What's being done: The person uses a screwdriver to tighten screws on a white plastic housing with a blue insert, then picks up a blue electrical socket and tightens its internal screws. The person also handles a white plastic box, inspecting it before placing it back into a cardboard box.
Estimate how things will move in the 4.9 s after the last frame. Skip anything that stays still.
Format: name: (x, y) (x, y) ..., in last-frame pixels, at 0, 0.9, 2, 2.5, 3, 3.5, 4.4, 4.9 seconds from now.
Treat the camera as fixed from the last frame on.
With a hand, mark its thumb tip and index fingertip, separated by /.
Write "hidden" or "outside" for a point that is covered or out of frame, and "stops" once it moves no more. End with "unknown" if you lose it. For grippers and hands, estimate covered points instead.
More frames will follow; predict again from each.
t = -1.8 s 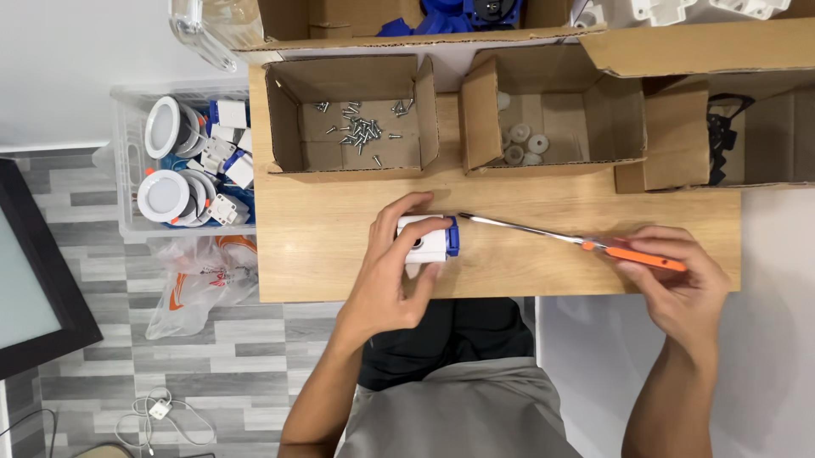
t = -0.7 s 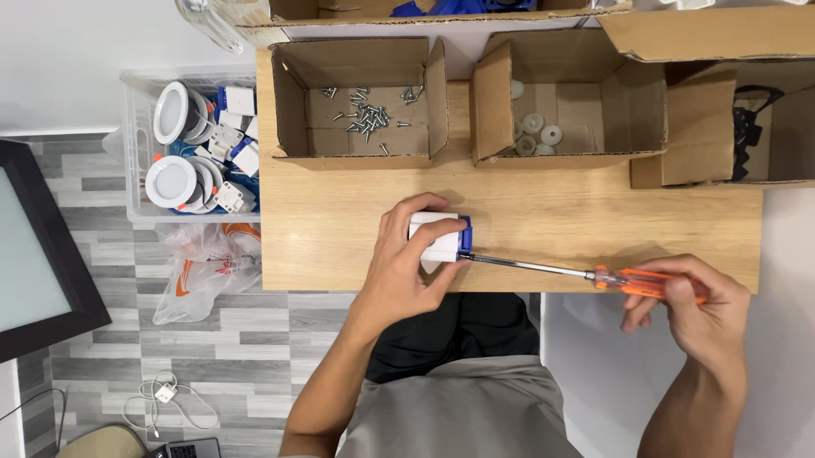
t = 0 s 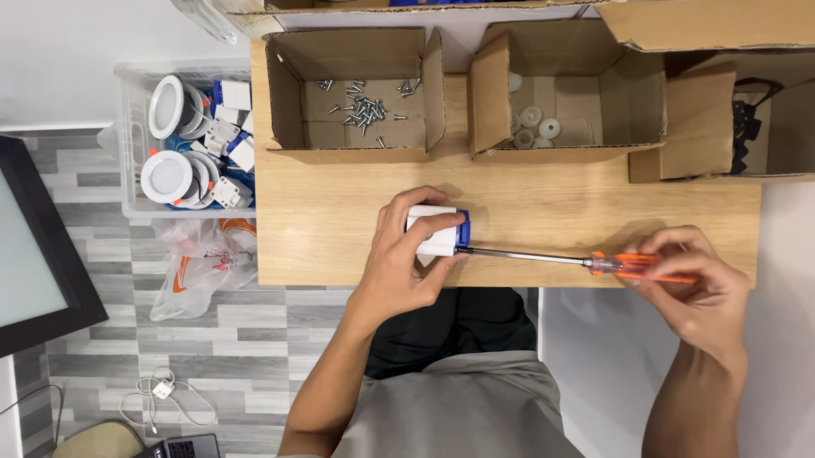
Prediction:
right hand: (636, 280)/(646, 276) (625, 281)/(653, 237) (648, 264)/(624, 257) (628, 287)/(650, 248) (642, 283)/(652, 263) (651, 272)/(637, 255) (639, 286)/(650, 280) (645, 291)/(663, 298)

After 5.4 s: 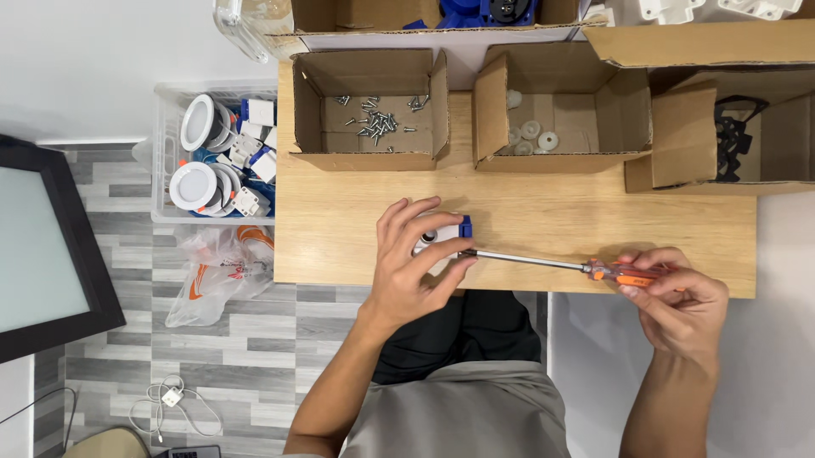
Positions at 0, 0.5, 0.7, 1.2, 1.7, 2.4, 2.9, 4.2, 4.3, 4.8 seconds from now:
orange-handled screwdriver: (583, 267) (587, 267) (590, 269) (640, 269) (624, 265) (615, 280) (611, 284) (607, 275) stops
white socket housing with blue insert: (443, 237) (441, 237) (441, 237) (441, 237) (457, 243) (468, 245) stops
left hand: (475, 254)/(470, 245) (451, 240)/(455, 230) (399, 196)/(414, 193) (448, 234)/(440, 188) (481, 269)/(478, 230) (492, 272)/(490, 240) stops
right hand: (627, 295)/(650, 298) (633, 298)/(653, 288) (651, 290)/(657, 265) (715, 296)/(716, 279) (708, 277)/(709, 269) (688, 289)/(689, 284) (686, 293)/(682, 288) (666, 287)/(666, 272) (664, 294)/(673, 281) (667, 271)/(651, 268)

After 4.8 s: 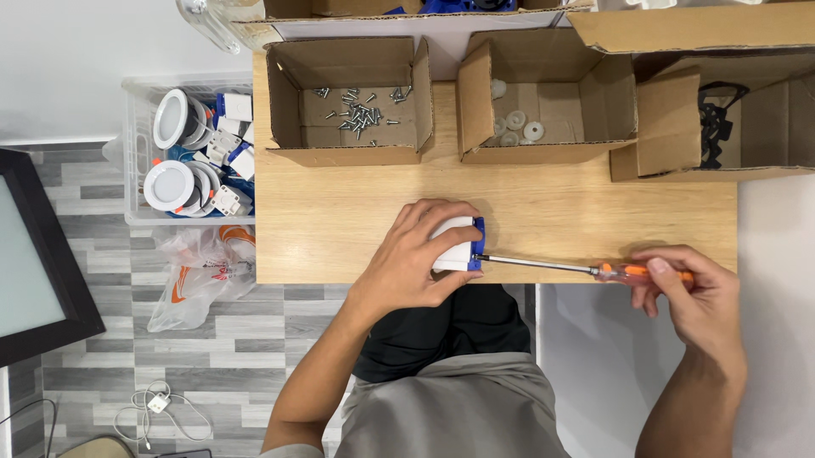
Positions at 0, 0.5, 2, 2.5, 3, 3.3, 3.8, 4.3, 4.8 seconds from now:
orange-handled screwdriver: (592, 271) (593, 265) (593, 271) (596, 271) (594, 275) (595, 275) (596, 272) (602, 281) (550, 279)
small silver screw: (476, 257) (476, 256) (476, 257) (476, 258) (476, 259) (478, 260) (479, 260) (483, 265) (449, 242)
left hand: (480, 270)/(479, 239) (480, 270)/(479, 239) (481, 269)/(478, 237) (483, 269)/(479, 237) (481, 267)/(477, 237) (481, 269)/(478, 239) (481, 269)/(479, 239) (486, 276)/(477, 240) (437, 278)/(444, 240)
right hand: (652, 261)/(637, 258) (639, 292)/(650, 250) (627, 306)/(643, 260) (643, 292)/(658, 271) (652, 287)/(647, 266) (637, 304)/(659, 273) (644, 296)/(657, 280) (653, 308)/(675, 313) (591, 312)/(606, 297)

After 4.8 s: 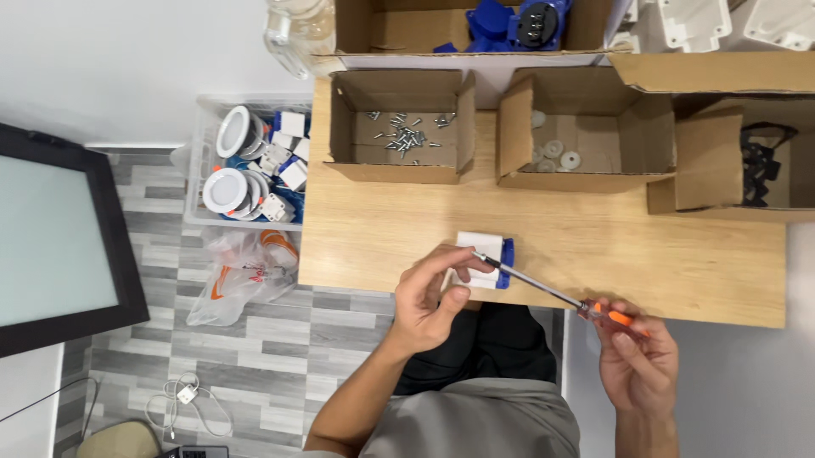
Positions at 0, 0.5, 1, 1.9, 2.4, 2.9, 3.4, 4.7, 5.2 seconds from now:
orange-handled screwdriver: (576, 304) (545, 306) (525, 295) (619, 277) (606, 279) (602, 278) (598, 278) (597, 275) (603, 277)
small silver screw: (478, 254) (449, 251) (423, 222) hidden hidden hidden hidden hidden hidden
left hand: (464, 287)/(473, 252) (450, 254)/(469, 250) (441, 228)/(427, 216) (511, 448)/(537, 420) outside stops
right hand: (617, 341)/(633, 327) (578, 344)/(578, 308) (559, 340)/(542, 311) (660, 334)/(637, 301) (653, 331)/(628, 301) (648, 330)/(622, 301) (645, 330)/(619, 301) (644, 326)/(620, 299) (649, 327)/(630, 298)

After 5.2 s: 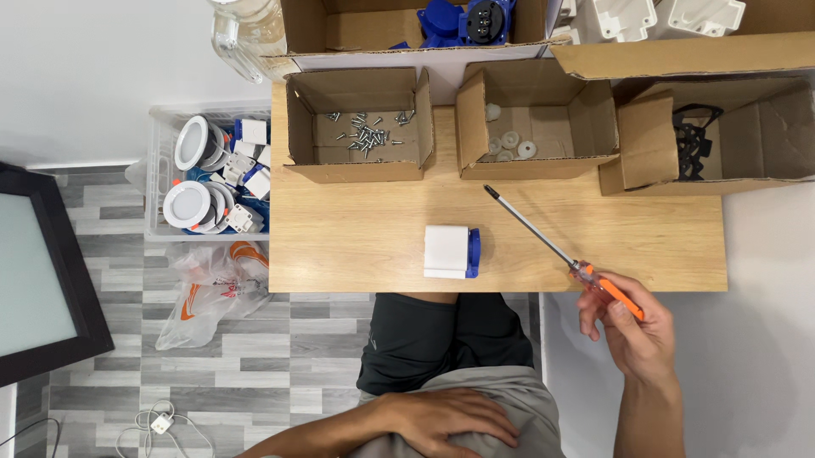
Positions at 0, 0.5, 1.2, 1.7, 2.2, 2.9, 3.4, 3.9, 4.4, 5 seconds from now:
orange-handled screwdriver: (569, 261) (606, 260) (608, 280) (607, 290) (599, 293) (595, 289) (594, 293) (597, 290) (593, 293) (592, 295)
white socket housing with blue insert: (451, 252) (451, 252) (459, 255) (462, 259) stops
left hand: (479, 456)/(514, 445) (468, 280)/(448, 217) (483, 277)/(480, 247) (493, 283)/(486, 255) (490, 286)/(485, 260) (478, 281)/(488, 262) stops
right hand: (614, 304)/(595, 279) (656, 304)/(660, 284) (683, 296)/(689, 289) (682, 301)/(682, 292) (671, 286)/(652, 299) (660, 307)/(657, 274) (651, 300)/(645, 287) (644, 314)/(662, 287) (646, 301)/(641, 286) (651, 290)/(627, 279)

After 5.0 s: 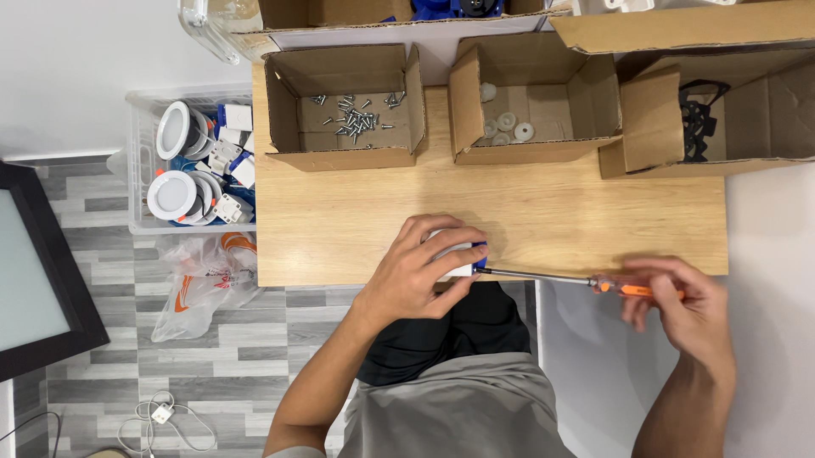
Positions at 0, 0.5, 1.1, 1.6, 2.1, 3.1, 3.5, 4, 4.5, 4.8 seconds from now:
right hand: (652, 276)/(627, 264) (644, 299)/(655, 285) (641, 285)/(639, 267) (652, 280)/(625, 275) (647, 303)/(659, 287) (649, 291)/(633, 258) (650, 298)/(652, 275) (662, 271)/(633, 280) (656, 315)/(651, 266) (654, 282)/(642, 275)

